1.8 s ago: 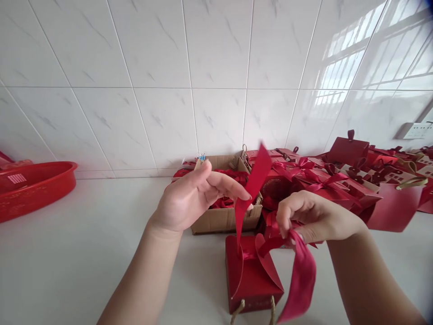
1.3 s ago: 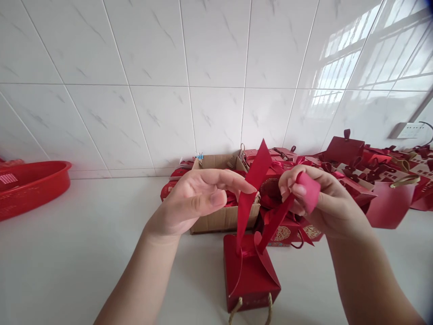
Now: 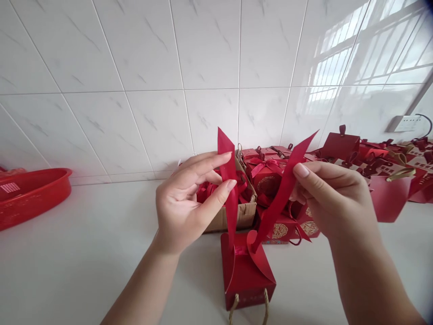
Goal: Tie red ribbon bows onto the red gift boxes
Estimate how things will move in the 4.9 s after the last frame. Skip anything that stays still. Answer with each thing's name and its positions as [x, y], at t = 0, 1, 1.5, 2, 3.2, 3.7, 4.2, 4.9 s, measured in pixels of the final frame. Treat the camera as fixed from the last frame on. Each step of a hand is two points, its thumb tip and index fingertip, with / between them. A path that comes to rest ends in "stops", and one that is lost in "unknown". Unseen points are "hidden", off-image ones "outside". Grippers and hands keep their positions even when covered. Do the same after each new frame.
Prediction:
red gift box with rope handle: [247, 270] [245, 260] [245, 259] [248, 261] [250, 262] [253, 272] [252, 267] [252, 268]
red satin ribbon: [256, 241] [257, 230] [258, 229] [259, 230] [262, 230] [266, 237] [264, 234] [262, 235]
left hand: [230, 187]/[233, 157] [215, 174]/[215, 144] [216, 174]/[218, 146] [220, 177]/[225, 147] [222, 182]/[227, 148] [222, 182]/[225, 147] [223, 181]/[227, 148] [230, 178]/[231, 168]
right hand: [295, 170]/[291, 182] [303, 158]/[299, 168] [303, 157]/[299, 166] [303, 160]/[298, 169] [299, 161]/[295, 166] [305, 160]/[304, 168] [303, 160]/[300, 167] [299, 161]/[291, 167]

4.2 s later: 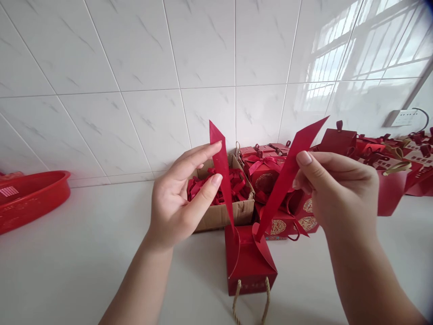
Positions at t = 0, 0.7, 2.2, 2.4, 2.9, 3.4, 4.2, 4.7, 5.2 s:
red satin ribbon: [260, 229] [259, 230] [264, 188] [262, 183] [257, 181] [255, 193] [242, 197] [241, 190] [245, 191]
left hand: [220, 178]/[222, 146] [227, 176]/[227, 166] [253, 191]/[260, 188] [255, 188]/[248, 176] [249, 183]/[247, 180] [250, 198]/[252, 204] [239, 180]/[241, 215] [235, 174]/[250, 211] unknown
right hand: [297, 156]/[295, 163] [294, 157]/[287, 164] [268, 176]/[262, 172] [262, 184]/[253, 180] [253, 193]/[249, 193] [266, 184]/[258, 186] [271, 191]/[249, 199] [272, 189]/[250, 198] [273, 196]/[256, 184]

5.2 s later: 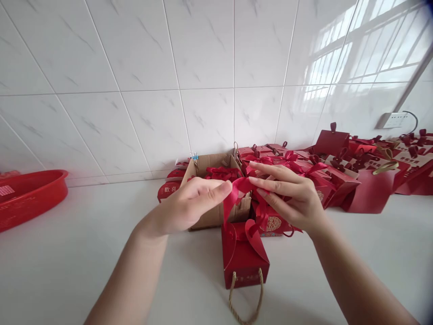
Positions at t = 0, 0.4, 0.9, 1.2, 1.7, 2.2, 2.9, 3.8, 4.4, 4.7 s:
red satin ribbon: [241, 187] [249, 212] [243, 236] [244, 237] [246, 242] [243, 239] [244, 241] [248, 242] stops
right hand: [267, 192]/[251, 180] [304, 213]/[294, 204] [329, 240]/[320, 235] [331, 253]/[323, 248] [251, 257]/[239, 223] [252, 255]/[238, 225] [259, 243]/[276, 247] [276, 243]/[297, 251] [276, 240]/[285, 254] [269, 252]/[280, 263]

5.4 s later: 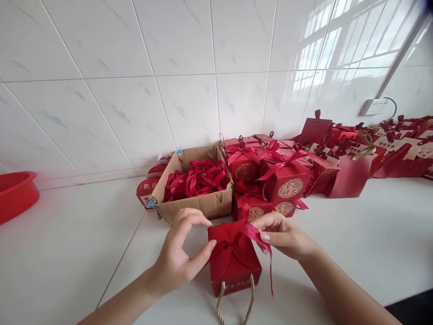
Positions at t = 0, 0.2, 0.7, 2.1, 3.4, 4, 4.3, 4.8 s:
red gift box with rope handle: [233, 258] [234, 260] [230, 264] [228, 265] [212, 273] [204, 277] [207, 277] [212, 279]
red satin ribbon: [246, 232] [242, 228] [237, 226] [234, 230] [215, 242] [217, 240] [214, 237] [213, 237]
left hand: [210, 240]/[210, 229] [230, 219]/[231, 222] [235, 223]/[236, 215] [226, 224]/[230, 226] [211, 241]/[210, 237] [226, 227]/[233, 201] [218, 226]/[214, 229] [210, 242]/[205, 250]
right hand: [260, 237]/[250, 242] [255, 245]/[235, 224] [236, 244]/[235, 230] [234, 238]/[238, 235] [218, 238]/[217, 242] [213, 246]/[215, 256] [211, 243]/[215, 261] [215, 239]/[224, 236]

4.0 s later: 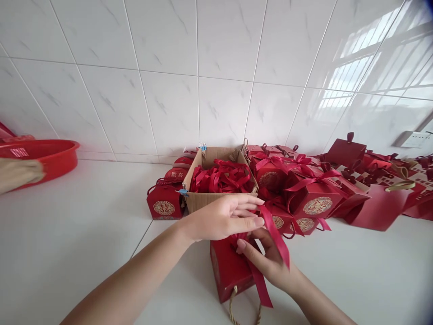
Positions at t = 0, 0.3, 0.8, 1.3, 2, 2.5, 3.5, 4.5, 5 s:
red gift box with rope handle: [234, 266] [235, 267] [240, 270] [242, 269] [245, 270] [240, 268] [236, 268] [235, 269] [232, 272]
red satin ribbon: [248, 235] [244, 232] [242, 232] [242, 230] [242, 233] [239, 228] [239, 238] [237, 239] [237, 244]
left hand: [265, 223]/[266, 202] [254, 222]/[243, 225] [240, 236]/[234, 242] [239, 240]/[236, 242] [232, 231]/[240, 236] [236, 230]/[234, 224] [232, 234]/[238, 237] [230, 239]/[237, 243] [229, 238]/[237, 242]
right hand: [241, 240]/[240, 250] [240, 237]/[240, 255] [245, 234]/[252, 234] [242, 245]/[237, 237] [245, 233]/[241, 244] [242, 232]/[239, 247] [256, 234]/[249, 225] [247, 238]/[241, 241] [253, 252]/[259, 260]

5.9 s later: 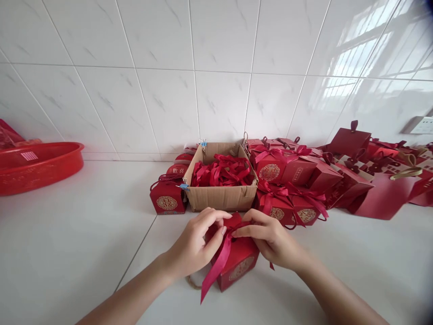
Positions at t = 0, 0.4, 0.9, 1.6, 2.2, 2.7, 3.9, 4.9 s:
red gift box with rope handle: [233, 256] [233, 255] [231, 255] [232, 257] [230, 259] [230, 262] [234, 264] [235, 266]
red satin ribbon: [229, 237] [227, 239] [227, 238] [227, 242] [226, 246] [230, 246] [233, 245] [236, 245]
left hand: [222, 229]/[232, 220] [219, 223]/[229, 219] [221, 236]/[230, 233] [225, 231]/[220, 245] [226, 235]/[221, 245] [220, 231]/[212, 241] [233, 240]/[213, 244] [240, 243]/[222, 249]
right hand: [252, 230]/[231, 239] [250, 237]/[226, 243] [248, 238]/[224, 247] [248, 239]/[225, 251] [248, 246]/[225, 263] [249, 246]/[229, 260] [241, 229]/[249, 233] [244, 226]/[251, 226]

